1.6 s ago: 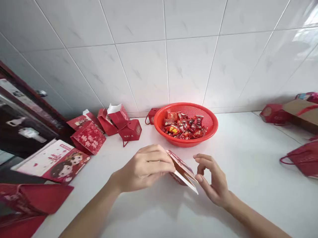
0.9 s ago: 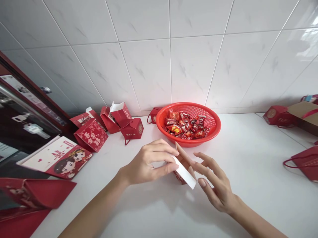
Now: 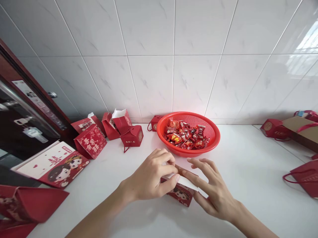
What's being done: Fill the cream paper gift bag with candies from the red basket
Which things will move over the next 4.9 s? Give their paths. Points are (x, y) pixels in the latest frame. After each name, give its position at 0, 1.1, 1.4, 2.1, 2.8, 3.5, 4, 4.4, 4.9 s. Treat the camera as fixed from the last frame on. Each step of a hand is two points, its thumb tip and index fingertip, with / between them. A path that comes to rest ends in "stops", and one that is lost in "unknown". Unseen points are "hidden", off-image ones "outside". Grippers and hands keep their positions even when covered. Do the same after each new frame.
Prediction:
bunch of wrapped candies: hidden hidden hidden hidden (181, 146) (184, 132) (183, 134) (184, 132) (192, 128)
left hand: (177, 173)/(176, 180) (178, 175)/(168, 186) (182, 181)/(180, 184) (175, 133)/(176, 135) (174, 152)/(179, 141) (182, 140)/(182, 123) (185, 141)/(182, 127) (184, 135)/(184, 135) (177, 130)/(179, 130)
right hand: (195, 184)/(182, 173) (196, 148)/(193, 151) (194, 140)/(195, 143) (187, 155)/(182, 156) (185, 155)/(184, 154) (187, 133)/(190, 136) (187, 134)/(190, 136) (187, 133)/(190, 134) (191, 127)/(192, 126)

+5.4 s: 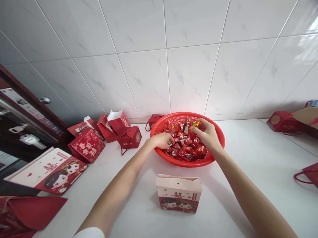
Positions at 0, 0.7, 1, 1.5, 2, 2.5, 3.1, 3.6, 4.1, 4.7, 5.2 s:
left hand: (165, 148)/(174, 147) (181, 132)/(180, 128) (183, 130)/(179, 129) (178, 131)/(176, 129) (178, 131)/(175, 129) (181, 131)/(178, 127) (165, 144)/(173, 142) (166, 148)/(173, 143) (171, 150)/(175, 143) (168, 136)/(172, 132) (171, 144)/(177, 143)
right hand: (191, 126)/(191, 125) (190, 127)/(192, 126) (186, 131)/(186, 123) (189, 126)/(186, 123) (189, 128)/(189, 119) stops

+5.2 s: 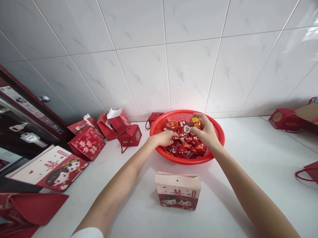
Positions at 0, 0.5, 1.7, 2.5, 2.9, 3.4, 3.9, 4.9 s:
bunch of wrapped candies: (192, 126) (191, 126) (193, 125) (186, 127) (182, 132) (185, 130) (188, 129) (185, 133)
left hand: (171, 142)/(177, 141) (177, 141)/(175, 137) (173, 126)/(170, 125) (174, 120)/(172, 122) (173, 119)/(169, 122) (176, 124)/(171, 126) (179, 125)/(176, 127) (179, 125)/(177, 126)
right hand: (192, 128)/(191, 116) (191, 128)/(190, 115) (191, 127)/(193, 114) (184, 130)/(184, 118) (183, 136)/(179, 123) (185, 133)/(182, 121) (186, 131)/(185, 118) (181, 133)/(182, 130)

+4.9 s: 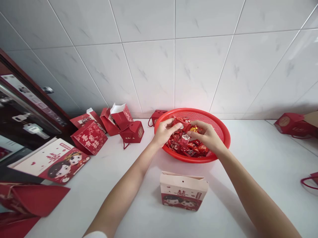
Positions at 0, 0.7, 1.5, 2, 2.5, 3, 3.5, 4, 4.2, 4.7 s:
bunch of wrapped candies: (190, 132) (199, 120) (198, 121) (197, 121) (197, 121) (198, 120) (208, 117) stops
left hand: (186, 124)/(182, 125) (173, 123)/(174, 123) (176, 143)/(176, 142) (182, 133)/(179, 135) (178, 126)/(179, 128) (165, 146)/(170, 147) (166, 146)/(170, 147) (175, 140)/(176, 139) (177, 131)/(182, 132) (175, 130)/(178, 130)
right hand: (187, 132)/(187, 129) (196, 120)/(201, 123) (197, 121)/(199, 123) (196, 121)/(200, 124) (196, 121)/(199, 123) (197, 120)/(201, 123) (207, 117)/(213, 122) stops

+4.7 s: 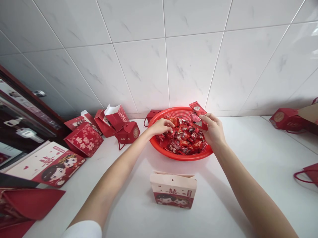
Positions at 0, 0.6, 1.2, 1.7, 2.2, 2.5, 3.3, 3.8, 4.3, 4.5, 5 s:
bunch of wrapped candies: (199, 116) (197, 115) (204, 113) (201, 114) (194, 116) (191, 117) (186, 120) (186, 123) (181, 126) (181, 127) (187, 122)
orange-red wrapped candy: hidden hidden (175, 137) (176, 134) (172, 128) (172, 128) hidden hidden hidden hidden (157, 155)
left hand: (170, 129)/(173, 130) (186, 142)/(186, 140) (175, 136)/(176, 138) (173, 133)/(178, 130) (173, 127)/(175, 124) (176, 129)/(175, 126) (180, 131)/(180, 134) (176, 125)/(175, 129) (177, 124)/(178, 125) (179, 124)/(180, 129) (160, 155)/(174, 142)
right hand: (198, 115)/(205, 120) (198, 116)/(204, 120) (202, 114)/(209, 118) (201, 114)/(207, 118) (194, 117)/(200, 120) (191, 118)/(196, 121) (184, 121)/(190, 124) (192, 120)/(198, 123) (183, 121)/(186, 125) (182, 121)/(185, 125) (189, 116)/(194, 122)

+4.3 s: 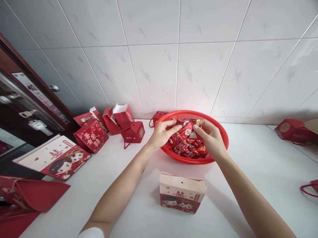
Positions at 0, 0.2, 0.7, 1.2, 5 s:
cream paper gift bag: (182, 194) (182, 194) (182, 194) (182, 194) (194, 214)
bunch of wrapped candies: (190, 129) (190, 130) (197, 125) (210, 128) hidden
orange-red wrapped candy: hidden hidden (171, 156) (172, 190) (185, 212)
left hand: (188, 127)/(187, 128) (189, 127)/(188, 132) (173, 156)/(186, 144) (187, 184)/(189, 179) (182, 213)/(183, 202)
right hand: (193, 124)/(195, 128) (192, 124)/(194, 129) (200, 120)/(203, 126) (215, 122)/(217, 128) unknown

